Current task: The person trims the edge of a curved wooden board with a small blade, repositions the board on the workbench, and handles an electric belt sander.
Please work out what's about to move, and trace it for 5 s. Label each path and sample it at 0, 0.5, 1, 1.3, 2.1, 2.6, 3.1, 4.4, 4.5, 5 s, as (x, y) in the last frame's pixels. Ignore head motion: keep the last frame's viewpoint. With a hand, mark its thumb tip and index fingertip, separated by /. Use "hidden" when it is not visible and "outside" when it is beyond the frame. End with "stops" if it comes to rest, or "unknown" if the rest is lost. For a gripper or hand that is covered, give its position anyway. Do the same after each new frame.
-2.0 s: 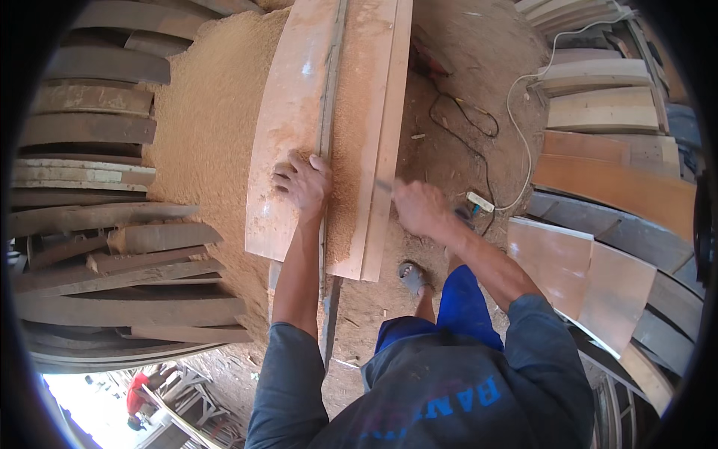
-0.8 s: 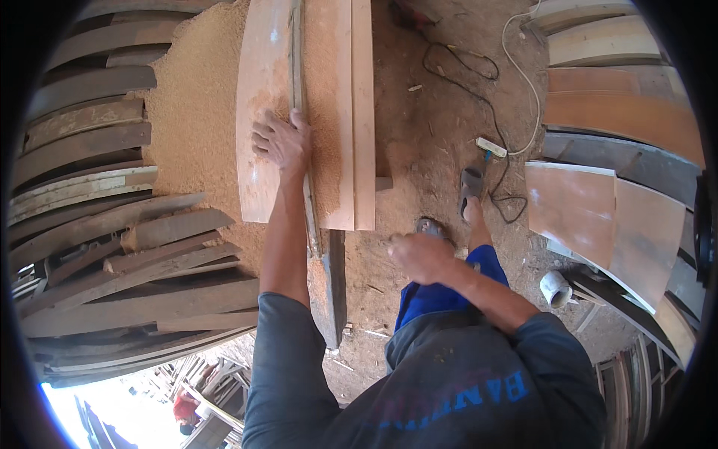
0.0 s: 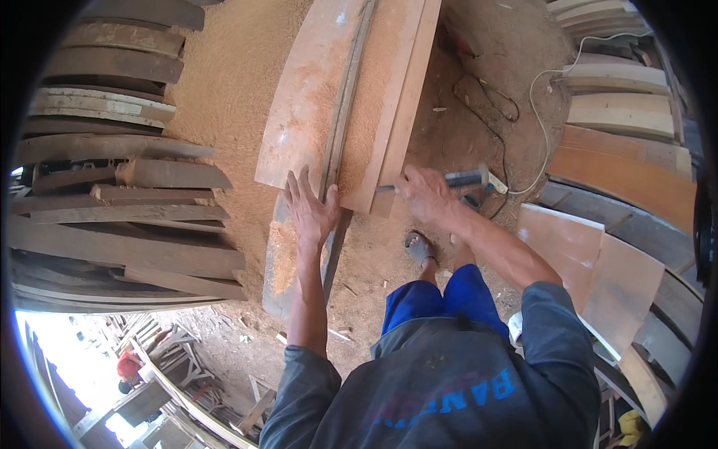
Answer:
wide wooden board: (350, 84) (356, 77) (358, 83) (355, 84) (352, 91) (355, 87) (355, 83) (351, 87) (352, 85) (354, 67)
dark-handled chisel blade: (443, 181) (451, 145) (474, 20) outside outside (442, 90) (434, 54) (401, 239) (399, 278) (510, 208)
left hand: (332, 190)/(305, 167) (340, 125)/(312, 114) (342, 107)/(315, 108) (342, 113)/(314, 112) (339, 119)/(313, 116) (342, 116)/(316, 109) (345, 108)/(317, 107) (352, 93)/(325, 95) (352, 94)/(325, 95) (388, 126)/(359, 99)
right hand: (403, 189)/(402, 185) (409, 162)/(411, 157) (444, 26)/(441, 25) outside outside (440, 89)/(429, 83) (433, 60)/(433, 57) (390, 241)/(389, 233) (388, 261)/(388, 255) (507, 186)/(505, 195)

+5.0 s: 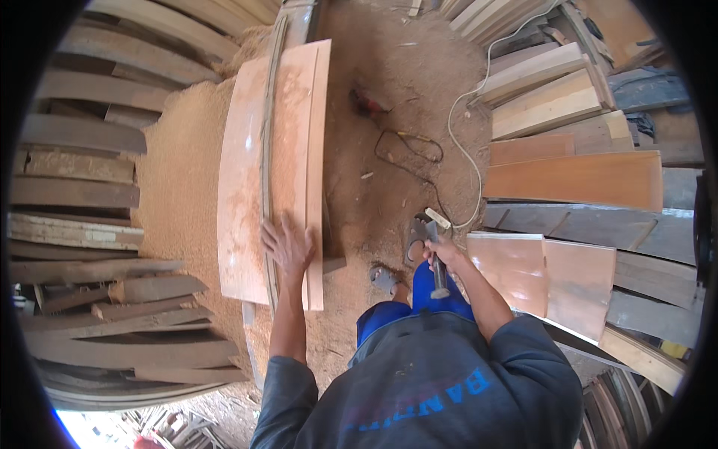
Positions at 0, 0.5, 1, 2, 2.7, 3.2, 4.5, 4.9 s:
wide wooden board: (274, 174) (263, 167) (272, 166) (279, 141) (283, 151) (284, 153) (304, 165) (296, 160)
dark-handled chisel blade: (435, 260) (491, 196) hidden hidden hidden hidden hidden hidden
left hand: (308, 230)/(279, 213) (298, 240)/(275, 225) (306, 227)/(278, 217) (361, 90)/(346, 78) (362, 101)/(366, 106) (330, 240)/(326, 234) (349, 187)/(357, 188) (327, 284)/(342, 297)
right hand: (428, 242)/(428, 251) (484, 195)/(486, 194) (476, 200)/(475, 203) (477, 122)/(478, 128) (311, 30)/(300, 29) (293, 67)/(280, 61) (324, 39)/(322, 34) (335, 57)/(348, 67)

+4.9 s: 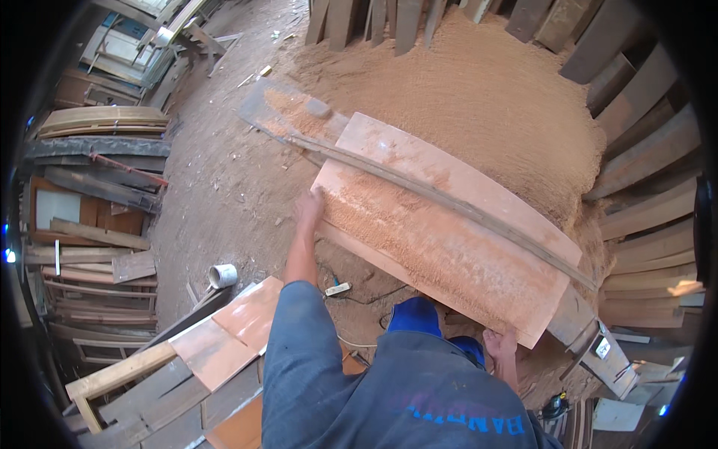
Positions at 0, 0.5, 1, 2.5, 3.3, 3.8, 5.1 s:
wide wooden board: (443, 228) (437, 234) (443, 241) (383, 151) (389, 133) (398, 145) (397, 117)
long thin wooden strip: (454, 202) (454, 202) (454, 202) (447, 209) (453, 240) (451, 229) (452, 230)
left hand: (318, 187)/(305, 190) (301, 272)/(304, 277) (356, 340)/(370, 329) (311, 242)/(324, 238) (294, 217)/(301, 220) (307, 230)/(315, 233) (330, 215)/(325, 215)
right hand: (511, 325)/(496, 326) (512, 297)/(511, 295) (468, 281)/(461, 281) (494, 254)/(511, 246) (488, 239)/(505, 233) (495, 247)/(504, 241) (490, 234)/(503, 224)

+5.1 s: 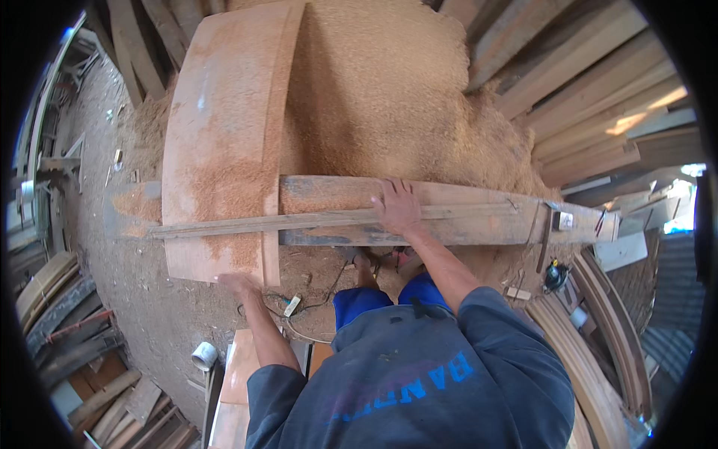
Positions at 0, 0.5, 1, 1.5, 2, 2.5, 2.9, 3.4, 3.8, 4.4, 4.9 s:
long thin wooden strip: (337, 218) (365, 218) (381, 207) (343, 221) (335, 219) (314, 224) (298, 234) (299, 231) (323, 182) (329, 145) (329, 145)
red electric sander / planer: (397, 258) (397, 258) (397, 258) (397, 258) hidden hidden hidden hidden (432, 270) (442, 306) (391, 307)
left hand: (234, 268)/(231, 268) (248, 247)/(222, 259) (368, 199)/(357, 175) (371, 205)/(358, 186) (381, 207)/(363, 200) (385, 210)/(360, 198) (387, 211)/(356, 199) (377, 209)/(358, 202) (380, 204)/(365, 202) (322, 269)/(292, 257) (295, 288)/(278, 287)
right hand: (377, 197)/(385, 178) (432, 232)/(429, 235) (464, 271)/(464, 273) (419, 261)/(414, 268) (381, 244)/(375, 250) (374, 247)/(369, 252) (380, 249)/(375, 253) (407, 254)/(402, 258) (442, 259)/(440, 264) (446, 302)/(443, 291) (404, 317)/(389, 289)

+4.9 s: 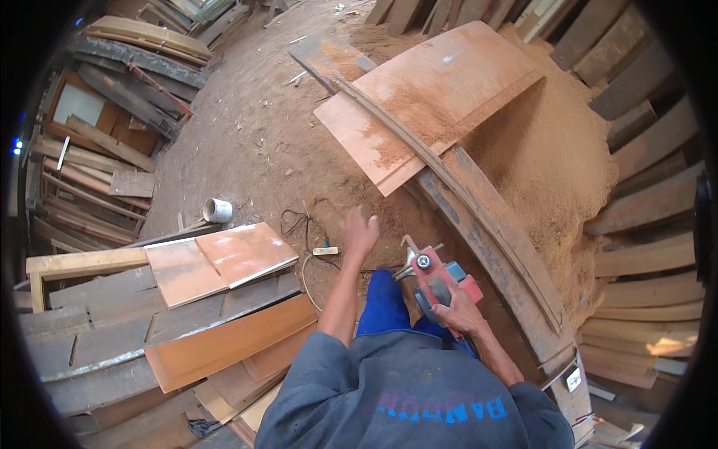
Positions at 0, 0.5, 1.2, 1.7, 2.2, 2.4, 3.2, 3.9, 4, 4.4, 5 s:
red electric sander / planer: (441, 286) (320, 175) (324, 134) (289, 115) (413, 173) (446, 221) (331, 146) (323, 144) (321, 137) (292, 98) (342, 155)
left hand: (372, 220)/(359, 208) (329, 239)/(336, 237) (362, 188)/(347, 181) (417, 255)/(419, 243) (336, 243)/(344, 247) (265, 216)/(273, 219) (344, 316)/(341, 315) (359, 199)/(347, 193) (365, 189)/(346, 182) (326, 139)/(318, 136) (380, 211)/(358, 202)
right hand: (435, 309)/(441, 282) (360, 209)/(364, 214) (357, 165)/(363, 173) (336, 142)/(342, 148) (444, 188)/(444, 175) (465, 212)/(464, 205) (371, 150)/(375, 164) (355, 161)/(362, 173) (353, 157)/(360, 169) (314, 114)/(324, 126) (372, 187)/(380, 199)

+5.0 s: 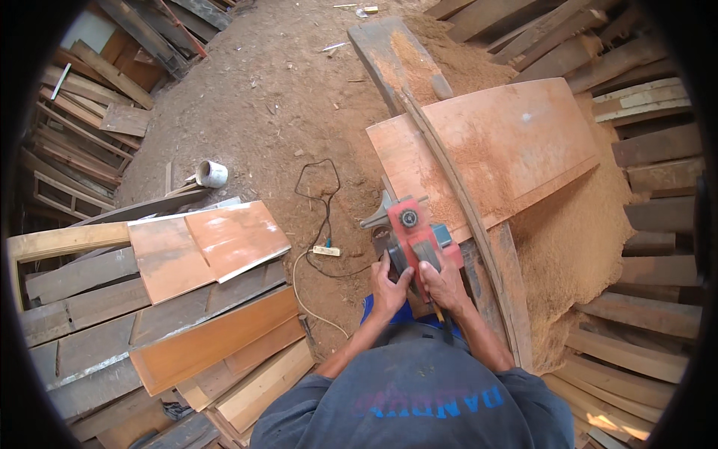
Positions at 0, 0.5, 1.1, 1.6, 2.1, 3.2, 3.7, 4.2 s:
red electric sander / planer: (417, 245) (373, 141) (419, 247) (382, 160) (398, 197) (384, 145) (425, 261) (382, 158)
left hand: (413, 267)/(390, 247) (368, 153)/(362, 149) (412, 273)/(392, 252) (373, 178)/(363, 169) (388, 218)/(374, 205) (368, 158)/(363, 150) (418, 282)/(393, 261) (372, 173)/(366, 164)
right hand: (422, 259)/(422, 266) (370, 140)/(377, 147) (422, 268)/(423, 271) (377, 159)/(382, 165) (397, 206)/(400, 210) (373, 135)/(379, 147) (425, 282)/(428, 280) (373, 157)/(382, 159)

